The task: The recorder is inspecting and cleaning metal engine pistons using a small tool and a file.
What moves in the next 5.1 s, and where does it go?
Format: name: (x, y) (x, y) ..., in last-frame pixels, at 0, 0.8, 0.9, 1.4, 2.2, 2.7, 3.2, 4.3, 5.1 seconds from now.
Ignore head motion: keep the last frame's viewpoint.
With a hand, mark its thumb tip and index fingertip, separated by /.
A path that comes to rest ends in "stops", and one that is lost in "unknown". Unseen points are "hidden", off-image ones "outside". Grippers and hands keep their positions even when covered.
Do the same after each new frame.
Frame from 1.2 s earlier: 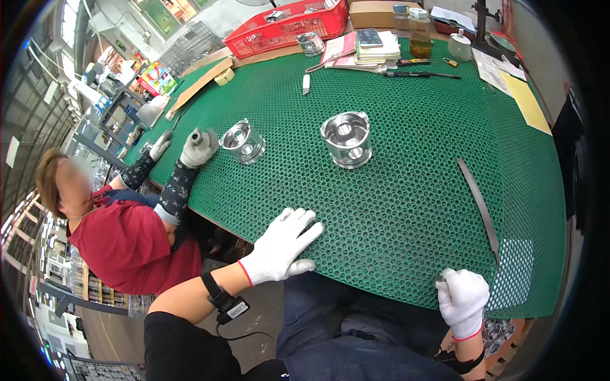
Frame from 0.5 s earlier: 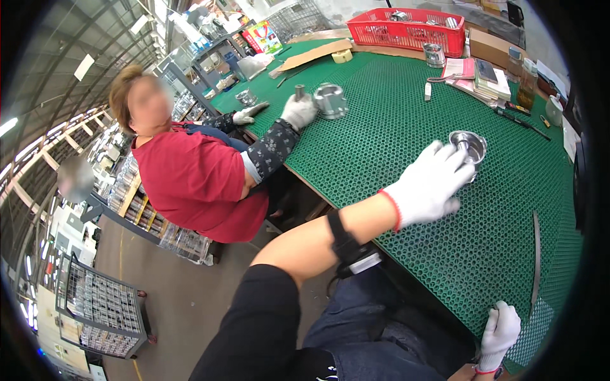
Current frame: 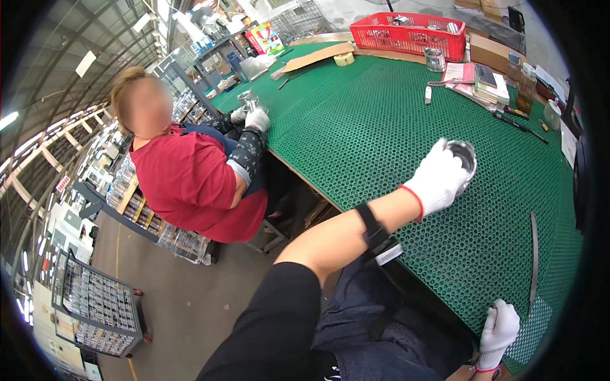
shiny metal engine piston: (459, 164) (455, 247) (443, 257) (455, 246) (473, 248) (457, 267) (469, 296) (449, 272) (472, 283)
small metal scraper tool: hidden hidden hidden hidden hidden (491, 302) (475, 306) hidden (465, 293)
left hand: (458, 184)/(461, 178) (445, 253)/(448, 251) (428, 296)/(441, 284) (439, 299)/(434, 263) (479, 249)/(481, 245) (440, 233)/(461, 210) (467, 285)/(489, 276) (429, 285)/(434, 229) (477, 273)/(488, 259)
right hand: (494, 311)/(496, 306) (471, 276)/(474, 261) (463, 297)/(464, 287) (498, 311)/(490, 292) (492, 281)/(496, 260) (495, 306)/(489, 294) (474, 316)/(479, 301) (468, 335)/(463, 324) (471, 300)/(472, 305)

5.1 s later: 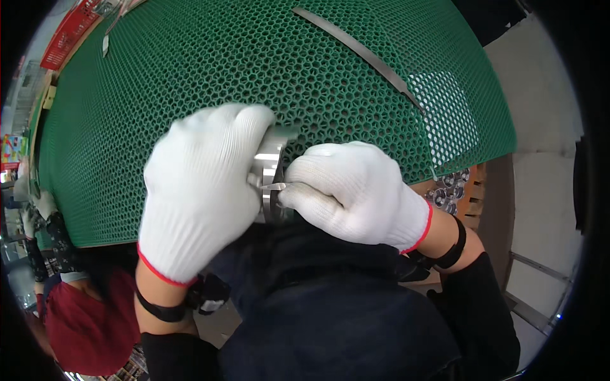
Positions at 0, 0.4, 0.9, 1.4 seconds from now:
shiny metal engine piston: (268, 174) (261, 158) (171, 179) (97, 129)
small metal scraper tool: (276, 187) (309, 215) (339, 43) (339, 43)
left hand: (261, 156)/(259, 125) (234, 140)/(245, 110) (198, 285)/(174, 235) (107, 124)/(100, 100)
right hand: (286, 196)/(303, 190) (319, 210)/(334, 198) (485, 264)/(496, 208) (478, 217)/(482, 199)

